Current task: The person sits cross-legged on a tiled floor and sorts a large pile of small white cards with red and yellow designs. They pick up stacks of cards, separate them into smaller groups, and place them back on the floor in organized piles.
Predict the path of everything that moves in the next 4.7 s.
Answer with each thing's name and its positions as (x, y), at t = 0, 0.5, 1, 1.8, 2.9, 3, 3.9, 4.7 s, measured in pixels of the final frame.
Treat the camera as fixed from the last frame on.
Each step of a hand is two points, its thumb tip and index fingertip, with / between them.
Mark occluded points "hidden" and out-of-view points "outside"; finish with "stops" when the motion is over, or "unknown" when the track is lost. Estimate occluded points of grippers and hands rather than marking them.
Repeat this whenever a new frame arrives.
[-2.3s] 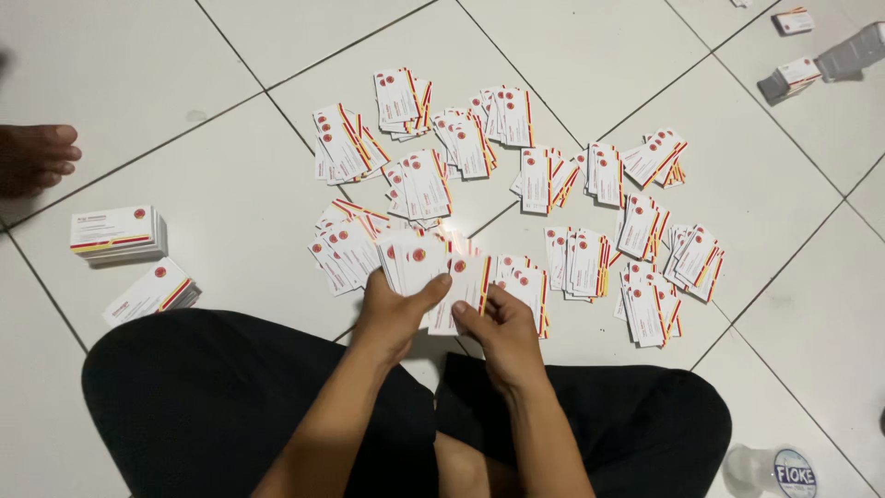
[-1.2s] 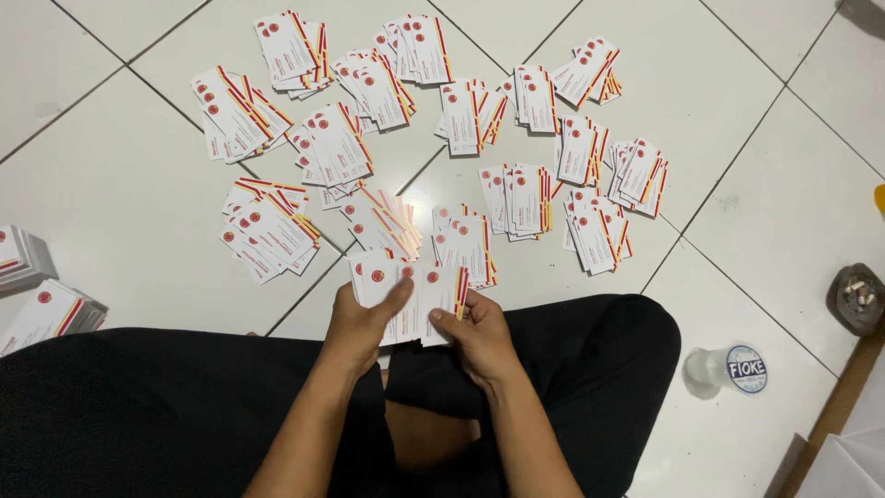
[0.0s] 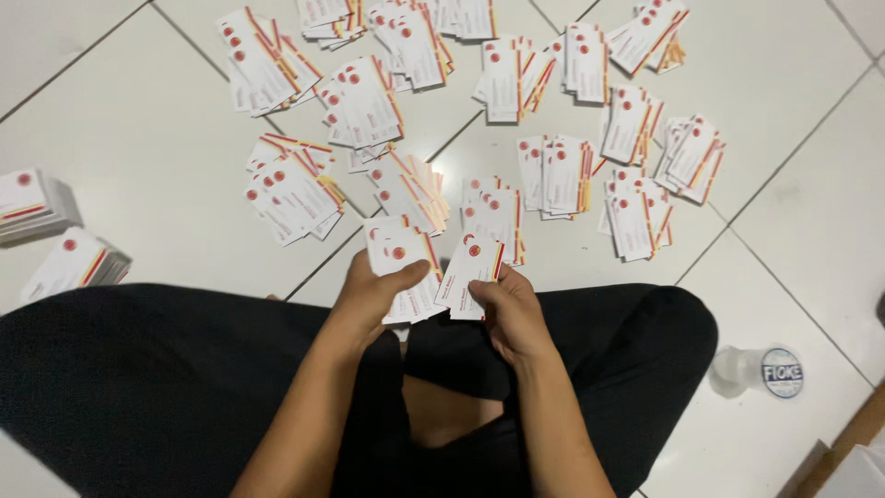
large stack of white cards with red and yellow stripes: (404, 266) (406, 266) (419, 281) (409, 274) (349, 250) (313, 242) (331, 239) (383, 252)
small bunch of white cards with red logos: (470, 275) (636, 196) (629, 226) stops
small bunch of white cards with red logos: hidden hidden (464, 270) (485, 289) (435, 297) (427, 286) (420, 214) (408, 203)
left hand: (440, 262)/(424, 249) (428, 269)/(418, 249) (440, 266)/(438, 259) (432, 268)/(424, 249) (385, 238)/(376, 237) (332, 223)/(335, 226) (354, 227)/(331, 210) (418, 259)/(402, 227)
right hand: (467, 277)/(467, 258) (593, 192)/(628, 187) (449, 289)/(452, 270) (467, 282)/(466, 270) (430, 311)/(439, 295) (433, 301)/(437, 289) (431, 232)/(439, 206) (419, 267)/(424, 250)

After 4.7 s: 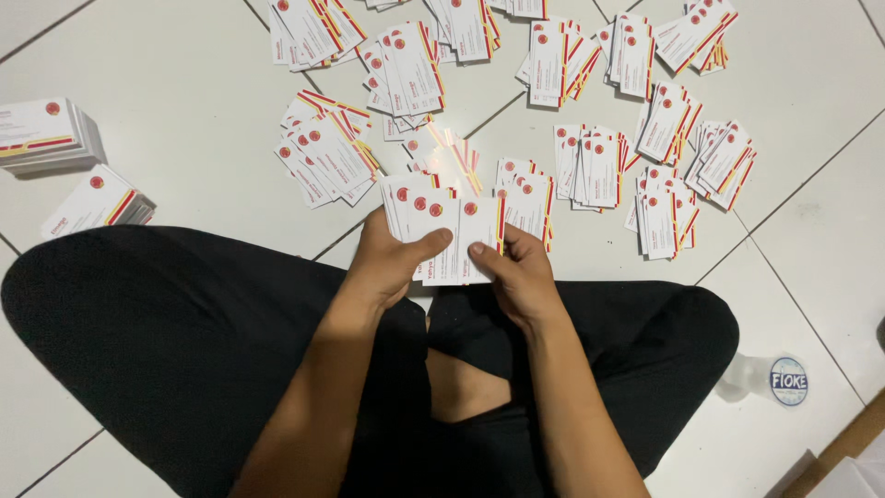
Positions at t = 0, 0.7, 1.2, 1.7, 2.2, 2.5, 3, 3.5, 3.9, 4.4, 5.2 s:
large stack of white cards with red and yellow stripes: (420, 224) (420, 229) (419, 232) (412, 235) (388, 222) (395, 232) (434, 262) (413, 244) (402, 233) (417, 221) (423, 230)
small bunch of white cards with red logos: (480, 238) (474, 262) (491, 257) (475, 254) (468, 253) (477, 260) (470, 277) (449, 265) (455, 226) (459, 30) (449, 36)
left hand: (457, 234)/(441, 202) (460, 244)/(439, 214) (454, 237)/(436, 210) (440, 201)/(419, 218) (389, 197)/(408, 198) (405, 214)/(403, 176) (464, 257)/(458, 219) (443, 246)/(433, 203) (419, 215)/(405, 188) (412, 199)/(428, 177) (437, 212)/(439, 204)
right hand: (459, 242)/(464, 226) (455, 262)/(466, 238) (476, 258)/(478, 244) (463, 264)/(469, 247) (468, 266)/(472, 246) (477, 276)/(499, 206) (475, 284)/(473, 231) (467, 278)/(469, 227) (472, 242)/(473, 218) (487, 42)/(494, 29) (469, 236)/(468, 222)

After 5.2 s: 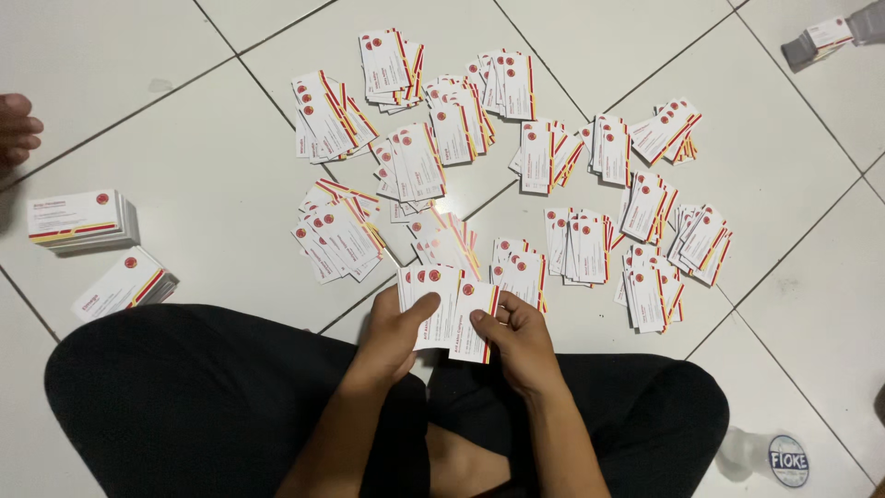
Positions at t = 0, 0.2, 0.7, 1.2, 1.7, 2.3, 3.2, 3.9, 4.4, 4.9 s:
large stack of white cards with red and yellow stripes: (427, 304) (424, 305) (421, 311) (424, 311) (406, 306) (374, 294) (429, 289) (409, 309) (388, 297) (326, 294)
small bunch of white cards with red logos: (473, 321) (470, 327) (469, 336) (476, 344) (474, 325) (435, 306) (541, 153) stops
small bunch of white cards with red logos: hidden hidden hidden hidden hidden hidden (468, 291) (467, 323) (436, 340) (389, 240)
left hand: (441, 289)/(443, 280) (453, 306)/(439, 286) (456, 313)/(439, 289) (456, 307)/(440, 286) (408, 266)/(422, 284) (375, 284)/(397, 260) (452, 284)/(445, 268) (432, 296)/(420, 283) (429, 301)/(405, 277) (313, 263)/(338, 260)
right hand: (470, 310)/(469, 296) (461, 319)/(464, 302) (467, 326)/(469, 307) (469, 329)/(469, 310) (465, 328)/(469, 318) (457, 321)/(454, 306) (452, 299)/(457, 284) (457, 318)/(470, 296) (424, 328)/(435, 312) (441, 325)/(439, 307)

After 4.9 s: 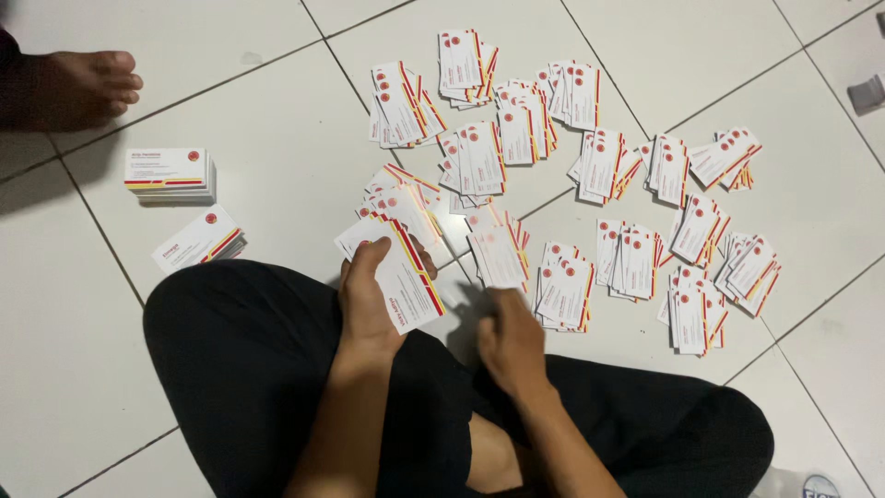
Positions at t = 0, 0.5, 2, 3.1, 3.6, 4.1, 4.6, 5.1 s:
large stack of white cards with red and yellow stripes: (394, 270) (407, 274) (438, 277) (416, 270) (425, 260) (426, 250) (460, 264) (479, 291)
small bunch of white cards with red logos: (455, 230) (422, 145) (407, 121) stops
small bunch of white cards with red logos: hidden hidden (519, 282) (494, 298) (490, 289) (481, 145) (456, 73) (456, 73)
left hand: (388, 238)/(408, 240) (398, 251)/(416, 235) (473, 278)/(455, 247) (424, 229)/(438, 248) (463, 265)/(455, 239) (448, 249)/(445, 241) (471, 255)/(484, 243) (489, 273)/(485, 273)
right hand: (487, 318)/(486, 300) (433, 163)/(429, 150) (519, 270)/(527, 257) (487, 292)/(493, 286) (493, 280)/(484, 263) (486, 136)/(478, 127) (499, 192)/(499, 178) (506, 287)/(504, 272)

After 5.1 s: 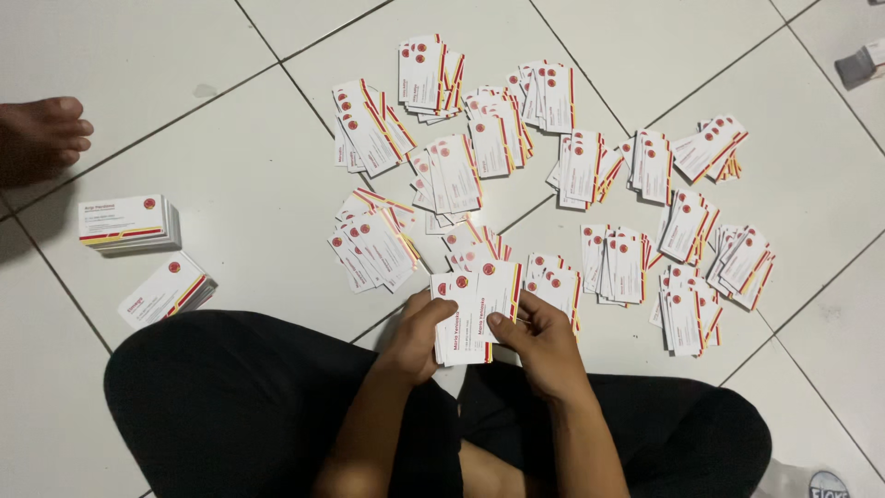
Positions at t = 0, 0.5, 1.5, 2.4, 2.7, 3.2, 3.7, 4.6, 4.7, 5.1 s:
large stack of white cards with red and yellow stripes: (456, 315) (459, 332) (461, 327) (447, 337) (380, 306) (421, 316) (456, 339) (458, 345) (443, 337) (395, 324)
small bunch of white cards with red logos: (498, 299) (523, 330) (523, 348) (509, 358) (508, 354) (507, 347) (498, 374) (494, 372) (481, 368) (428, 331)
left hand: (464, 299)/(463, 294) (488, 340)/(481, 307) (476, 321)/(477, 303) (479, 308)/(462, 309) (380, 266)/(390, 279) (453, 302)/(442, 297) (492, 361)/(488, 303) (497, 350)/(491, 317) (484, 340)/(475, 308) (432, 286)/(428, 283)
right hand: (482, 312)/(481, 293) (507, 330)/(506, 320) (518, 345)/(523, 323) (497, 360)/(506, 341) (461, 360)/(455, 346) (490, 356)/(487, 336) (484, 375)/(485, 335) (473, 425)/(495, 360) (468, 424)/(481, 350) (438, 382)/(440, 307)

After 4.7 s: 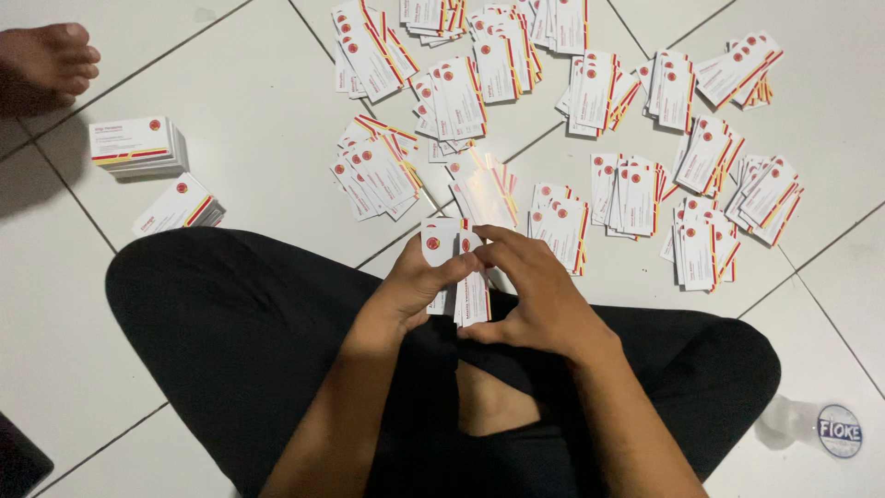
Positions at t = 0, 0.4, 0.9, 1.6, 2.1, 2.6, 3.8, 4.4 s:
large stack of white cards with red and yellow stripes: (440, 259) (387, 235) (415, 243) (482, 302) (496, 311) (478, 303) (519, 252) (488, 274)
small bunch of white cards with red logos: (472, 277) (439, 243) (468, 242) (513, 302) (521, 309) (511, 318) (705, 153) (705, 153)
left hand: (480, 259)/(473, 233) (421, 193)/(421, 198) (457, 244)/(467, 219) (513, 322)/(528, 291) (523, 323)/(529, 313) (502, 295)/(505, 283) (546, 245)/(525, 223) (514, 288)/(509, 260)
right hand: (461, 337)/(474, 265) (431, 295)/(432, 219) (439, 290)/(458, 223) (507, 346)/(531, 283) (525, 362)/(542, 302) (533, 366)/(543, 312) (569, 251)/(593, 225) (515, 302)/(522, 287)

